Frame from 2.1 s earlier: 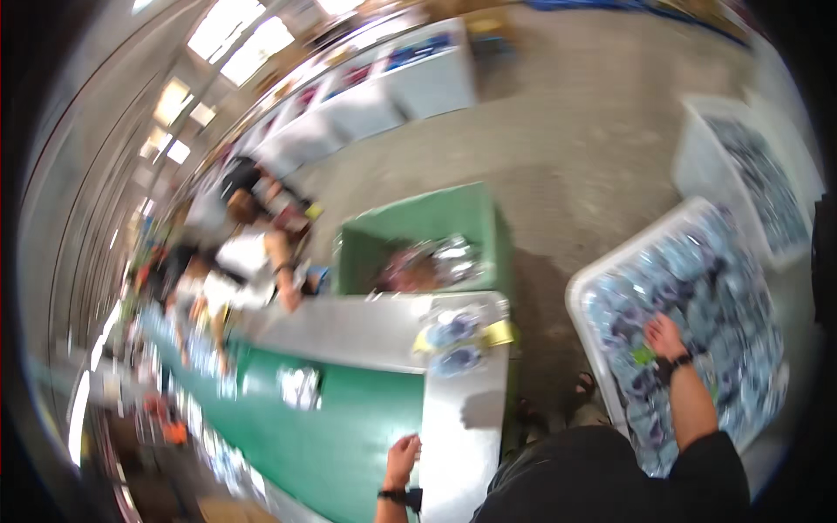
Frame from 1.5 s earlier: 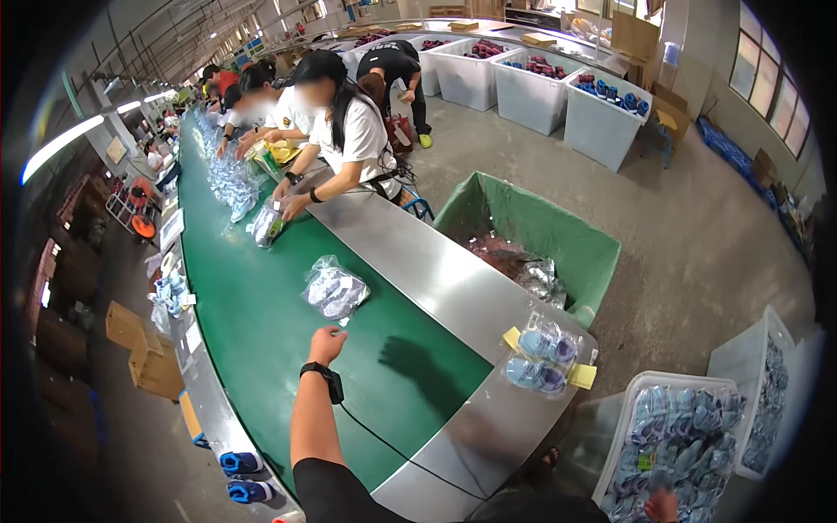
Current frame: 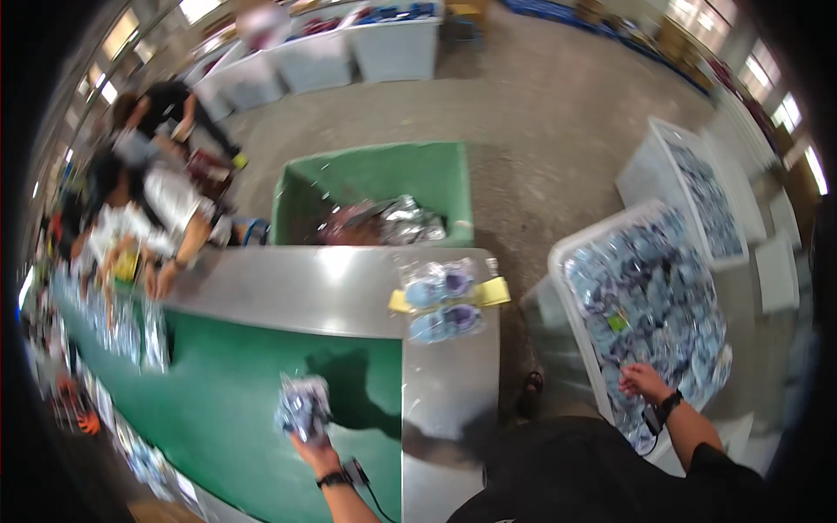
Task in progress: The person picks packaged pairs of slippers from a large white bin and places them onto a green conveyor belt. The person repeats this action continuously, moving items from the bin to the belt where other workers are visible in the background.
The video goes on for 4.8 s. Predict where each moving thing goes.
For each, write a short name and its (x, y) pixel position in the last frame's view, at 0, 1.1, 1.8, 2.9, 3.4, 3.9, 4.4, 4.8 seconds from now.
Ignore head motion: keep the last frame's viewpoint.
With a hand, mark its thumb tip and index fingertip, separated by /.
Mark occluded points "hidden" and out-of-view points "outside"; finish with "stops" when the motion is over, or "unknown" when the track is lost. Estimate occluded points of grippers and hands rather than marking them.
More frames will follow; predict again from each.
white bin heaped with bagged slippers: (641, 320) (641, 320) (669, 333) (713, 353) (697, 351) (706, 362) (722, 380) (716, 374)
left hand: (293, 430)/(296, 416) (530, 238)/(526, 236) (586, 248)/(579, 247) (647, 327)/(639, 321) (628, 359)/(622, 349) (624, 397)/(624, 386) (642, 402)/(634, 406) (662, 344)/(656, 349)
right hand: (627, 371)/(622, 372) (598, 447)/(592, 449) (589, 447)/(579, 443) (685, 420)/(672, 422) (675, 441)/(670, 440) (628, 456)/(618, 456) (652, 465)/(645, 462) (641, 474)/(634, 466)

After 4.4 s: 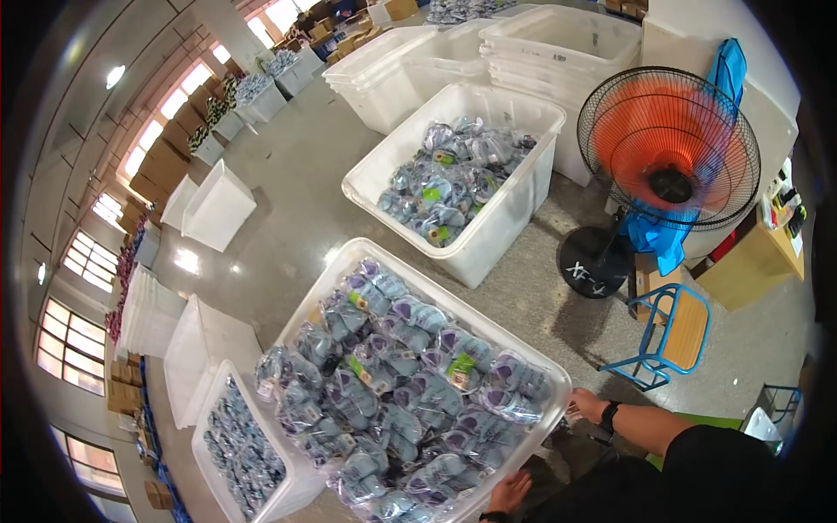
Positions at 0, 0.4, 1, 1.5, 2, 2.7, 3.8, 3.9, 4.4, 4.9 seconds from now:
white bin heaped with bagged slippers: (405, 392) (406, 379) (398, 372) (411, 370) (406, 370) (409, 378) (418, 397) (418, 393) (419, 396) (421, 404)
left hand: (513, 477)/(520, 472) (440, 487)/(449, 488) (429, 480)/(439, 479) (455, 488)/(465, 486) (473, 493)/(483, 491) (508, 474)/(511, 477) (565, 436)/(564, 439) (567, 430)/(564, 434) (566, 415)/(559, 424) (602, 446)/(608, 425)
right hand: (565, 395)/(563, 399) (573, 373)/(567, 383) (564, 333)/(561, 350) (561, 329)/(580, 346) (563, 316)/(571, 337) (535, 285)/(554, 302) (493, 263)/(517, 267) (486, 263)/(511, 264) (473, 268)/(500, 261) (470, 241)/(466, 250)

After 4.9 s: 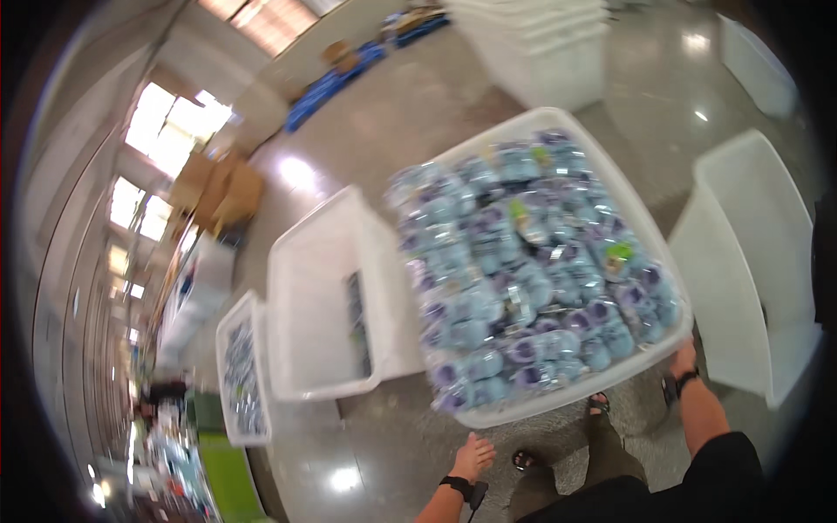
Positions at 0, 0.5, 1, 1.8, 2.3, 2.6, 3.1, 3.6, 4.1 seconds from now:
white bin heaped with bagged slippers: (536, 268) (379, 255) stops
white bin with rows of bagged slippers: (245, 370) (245, 370) (245, 370) (245, 370) (245, 370) (245, 370) (245, 370) (185, 406) (192, 392)
nearly empty white bin: (333, 298) (333, 298) (282, 335) (321, 344) (335, 317) (316, 315) (314, 298) stops
left hand: (472, 435)/(486, 443) outside outside outside outside outside outside outside outside
right hand: (689, 330)/(679, 326) (349, 475)/(363, 472) (277, 412)/(281, 405) (334, 411)/(343, 407) (340, 416)/(347, 407) (274, 430)/(281, 425) (234, 447)/(239, 445) (206, 449)/(210, 447) (189, 414)/(192, 414)

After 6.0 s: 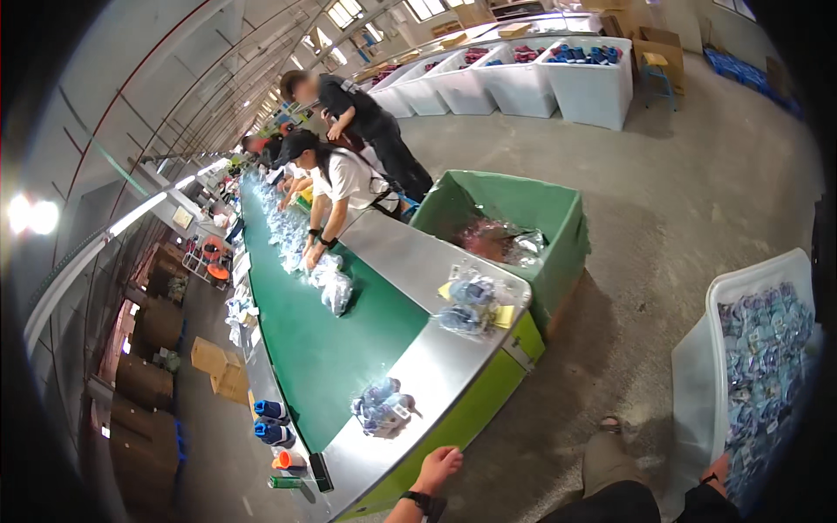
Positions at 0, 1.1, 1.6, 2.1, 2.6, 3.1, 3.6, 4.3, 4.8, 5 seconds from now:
white bin with rows of bagged slippers: (758, 379) (699, 437) (710, 411) stops
bagged blue slippers with white label: (383, 407) (383, 407) (383, 407) (385, 431) (397, 436) (391, 435) (422, 433) (661, 385) (641, 378) (641, 376)
left hand: (456, 451)/(458, 450) (393, 462)/(400, 451) (397, 487)/(392, 479) (376, 437)/(356, 428) (392, 433)/(405, 429) (375, 428)/(403, 428) (414, 420)/(444, 425) (467, 435)/(470, 432) (409, 483)/(407, 478) (408, 485)/(407, 482)
right hand: (723, 452)/(723, 453) outside/(616, 521) (640, 488)/(646, 486) (585, 464)/(590, 451) (524, 471)/(534, 458) (451, 455)/(460, 444) (432, 465)/(430, 429) (653, 416)/(657, 388) (632, 415)/(648, 387) (625, 410)/(636, 389)

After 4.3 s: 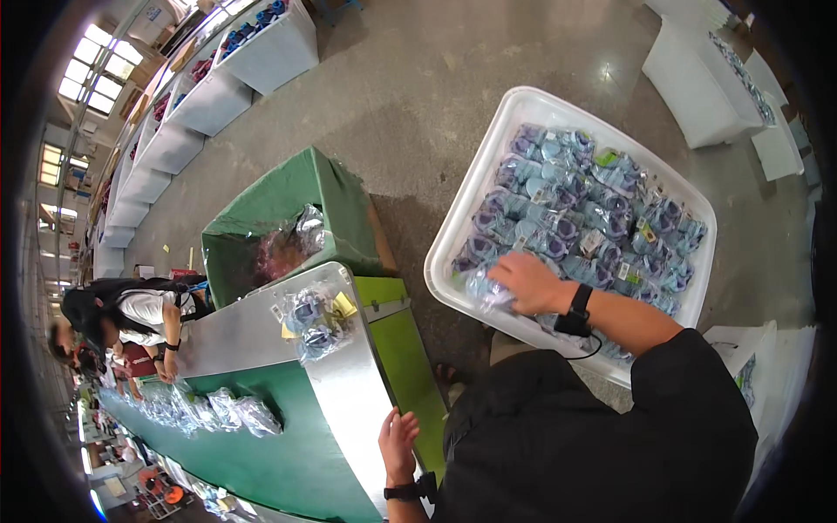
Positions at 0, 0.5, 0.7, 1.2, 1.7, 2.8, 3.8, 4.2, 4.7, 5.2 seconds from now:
bagged blue slippers with white label: (492, 284) (484, 267) (484, 263) (493, 261) (484, 267) (483, 263) hidden hidden hidden (479, 262)
bagged blue slippers with green tag: (259, 417) (259, 417) (259, 417) (259, 417) (259, 417) (259, 417) (292, 408) (303, 406) (340, 427) (343, 392)
left hand: (395, 416)/(398, 409) (406, 469)/(404, 465) (407, 471)/(407, 467) (385, 461)/(384, 457) (400, 471)/(405, 469) (414, 478)/(414, 475) (289, 421)/(286, 424) (311, 417)/(306, 416) (353, 447)/(344, 441) (351, 415)/(331, 385)
right hand: (513, 297)/(496, 279) (504, 291)/(499, 263) (497, 290)/(491, 269) (498, 291)/(501, 274) (492, 270)/(500, 245) (492, 289)/(502, 290) (564, 310)/(565, 306) (529, 342)/(530, 329) (423, 355)/(418, 341) (376, 377)/(377, 356)

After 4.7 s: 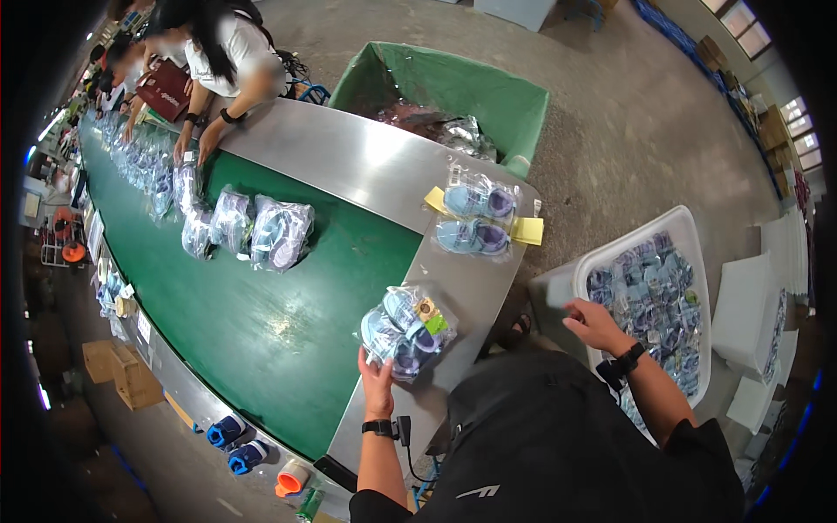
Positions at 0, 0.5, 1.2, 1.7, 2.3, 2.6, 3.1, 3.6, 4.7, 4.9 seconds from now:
bagged blue slippers with green tag: (407, 332) (542, 306) (641, 294) (645, 277) (633, 270) (640, 269) (640, 269) (640, 269) hidden hidden
left hand: (390, 361)/(371, 346) (505, 334)/(486, 290) (614, 306)/(598, 271) (533, 310)/(513, 296) (441, 394)/(423, 389) (425, 391)/(411, 385) (421, 389)/(410, 384) (433, 401)/(420, 397) (361, 340)/(351, 335) (325, 282)/(310, 279)
right hand: (568, 323)/(568, 309) (550, 314)/(549, 296) (632, 303)/(618, 286) (656, 284)/(652, 278) (621, 283)/(630, 271) (622, 283)/(629, 269) (615, 287)/(614, 275) (605, 281)/(611, 270) (616, 310)/(619, 302) (617, 338)/(621, 333)

